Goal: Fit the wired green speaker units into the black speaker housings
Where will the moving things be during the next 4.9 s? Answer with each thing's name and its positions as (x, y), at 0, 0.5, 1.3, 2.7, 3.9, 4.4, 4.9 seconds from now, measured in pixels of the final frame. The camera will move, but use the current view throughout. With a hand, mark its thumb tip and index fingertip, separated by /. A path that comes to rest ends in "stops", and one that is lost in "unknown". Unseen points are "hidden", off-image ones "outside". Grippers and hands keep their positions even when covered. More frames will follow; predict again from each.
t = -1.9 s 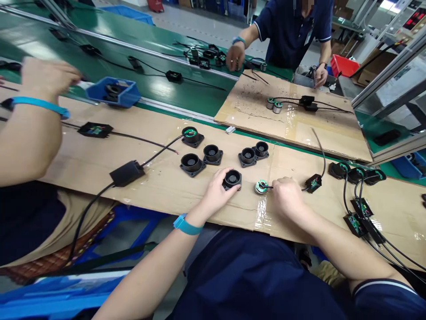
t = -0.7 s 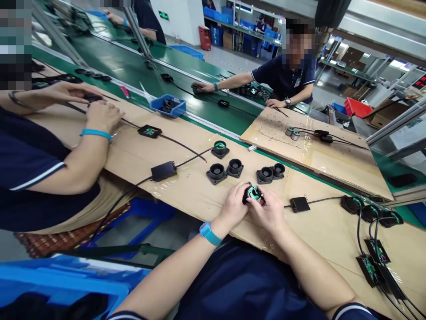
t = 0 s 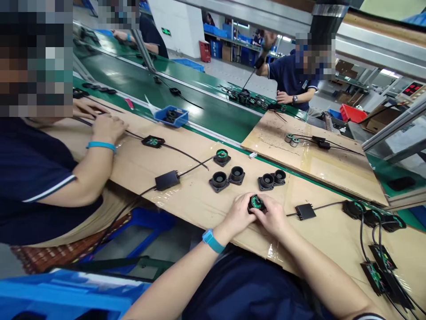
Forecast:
black speaker housing: (255, 205) (269, 200) (262, 203) (189, 141) (196, 150) stops
wired green speaker unit: (256, 203) (274, 199) (260, 200) (186, 138) (197, 146) stops
assembled speaker with cable and circuit box: (167, 180) (167, 180) (167, 180) (167, 180) (178, 205) (176, 201) (178, 198)
left hand: (256, 214)/(257, 195) (245, 201)/(242, 187) (265, 213)/(259, 192) (194, 144)/(191, 132) (180, 191)/(183, 190) (180, 204)/(170, 198) unknown
right hand: (254, 208)/(256, 196) (265, 203)/(266, 195) (290, 226)/(290, 230) (197, 179)/(202, 186) (142, 142)/(142, 151) (214, 138)/(215, 136) (291, 145)/(295, 143)

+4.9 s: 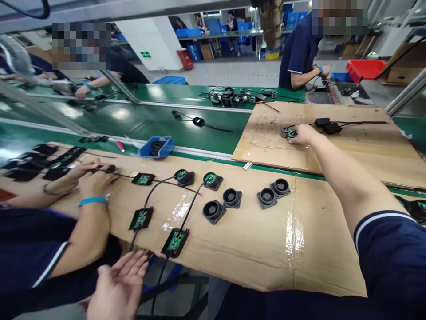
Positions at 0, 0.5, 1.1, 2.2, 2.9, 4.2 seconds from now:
black speaker housing: (213, 212) (213, 212) (231, 230) (252, 234) (253, 232) (251, 238)
wired green speaker unit: (292, 134) (299, 157) (287, 233) (281, 233) (281, 228) (262, 245)
right hand: (288, 140)/(293, 136) (296, 164)/(302, 158) (295, 253)/(297, 226) (279, 242)/(281, 225) (276, 238)/(280, 222) (263, 255)/(260, 237)

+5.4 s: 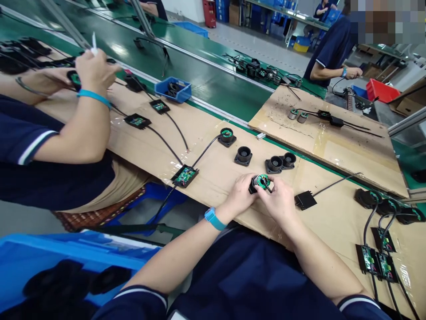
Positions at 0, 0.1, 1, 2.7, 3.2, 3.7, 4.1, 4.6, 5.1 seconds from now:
black speaker housing: (256, 185) (255, 185) (257, 188) (261, 186) (214, 90) (209, 129) stops
black speaker housing: (244, 156) (244, 156) (244, 156) (244, 156) (244, 156) (244, 156) (244, 156) (244, 155) (261, 185)
wired green speaker unit: (262, 181) (261, 182) (258, 186) (263, 181) (221, 88) (208, 125) stops
wired green speaker unit: (293, 114) (293, 114) (293, 114) (293, 114) (293, 114) (293, 114) (293, 112) (339, 94) (314, 139)
left hand: (258, 188)/(260, 177) (255, 188)/(259, 177) (255, 193)/(260, 178) (240, 191)/(236, 179) (256, 184)/(249, 166) (168, 148)/(164, 139) (171, 147)/(163, 137) (247, 163)/(242, 141) (266, 193)/(261, 179)
right hand: (259, 186)/(266, 178) (257, 187)/(264, 179) (256, 195)/(258, 180) (254, 188)/(257, 183) (202, 93)/(214, 76) (207, 115)/(216, 115) (291, 116)/(291, 108) (332, 99)/(344, 91) unknown

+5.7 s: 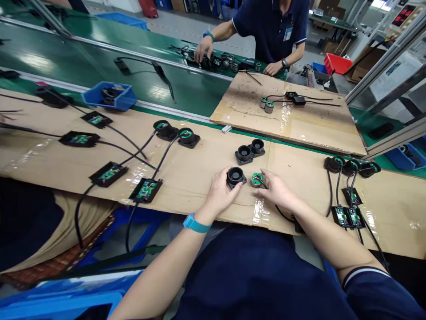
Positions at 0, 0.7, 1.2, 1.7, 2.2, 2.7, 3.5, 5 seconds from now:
wired green speaker unit: (258, 180) (254, 164) (232, 178) (234, 179) (234, 180) (234, 180) (239, 178) (244, 177)
left hand: (239, 183)/(233, 168) (241, 184)/(234, 170) (234, 187)/(236, 170) (238, 189)/(238, 173) (238, 190)/(238, 174) (238, 190)/(238, 174) (242, 189)/(242, 173) (219, 183)/(230, 177)
right hand: (255, 191)/(257, 171) (248, 172)/(254, 160) (232, 185)/(233, 172) (239, 186)/(234, 173) (237, 187)/(233, 173) (239, 186)/(233, 174) (250, 182)/(247, 183) (242, 186)/(241, 182)

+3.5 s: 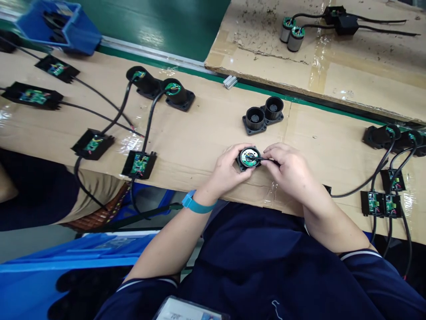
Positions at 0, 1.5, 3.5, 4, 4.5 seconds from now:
black speaker housing: (248, 159) (230, 156) hidden hidden (256, 146)
wired green speaker unit: (249, 157) (239, 155) hidden hidden (266, 145)
left hand: (253, 168)/(253, 148) (224, 159)/(238, 152) unknown
right hand: (263, 161)/(260, 163) (253, 164)/(252, 158) (254, 171)/(264, 175) unknown

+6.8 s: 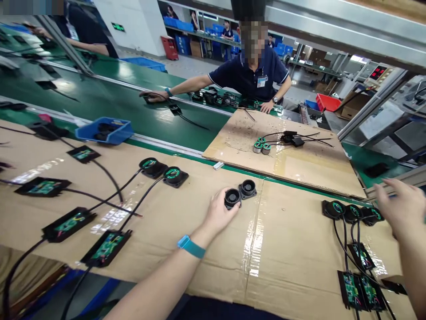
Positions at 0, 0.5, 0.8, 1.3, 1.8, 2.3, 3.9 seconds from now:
black speaker housing: (232, 198) (231, 198) (230, 199) (227, 213) (232, 220) (242, 230) outside
wired green speaker unit: (266, 148) (266, 148) (273, 156) (257, 218) (260, 217) (245, 224) outside
left hand: (237, 202)/(233, 191) (237, 202)/(230, 191) (235, 203)/(232, 191) (235, 214)/(230, 201) (238, 221)/(236, 206) (241, 228)/(244, 213) (247, 204)/(233, 184)
right hand: (376, 183)/(378, 181) (265, 152)/(266, 145) (271, 158)/(277, 156) (250, 224)/(256, 215) (254, 221)/(258, 209) (239, 231)/(243, 215) outside

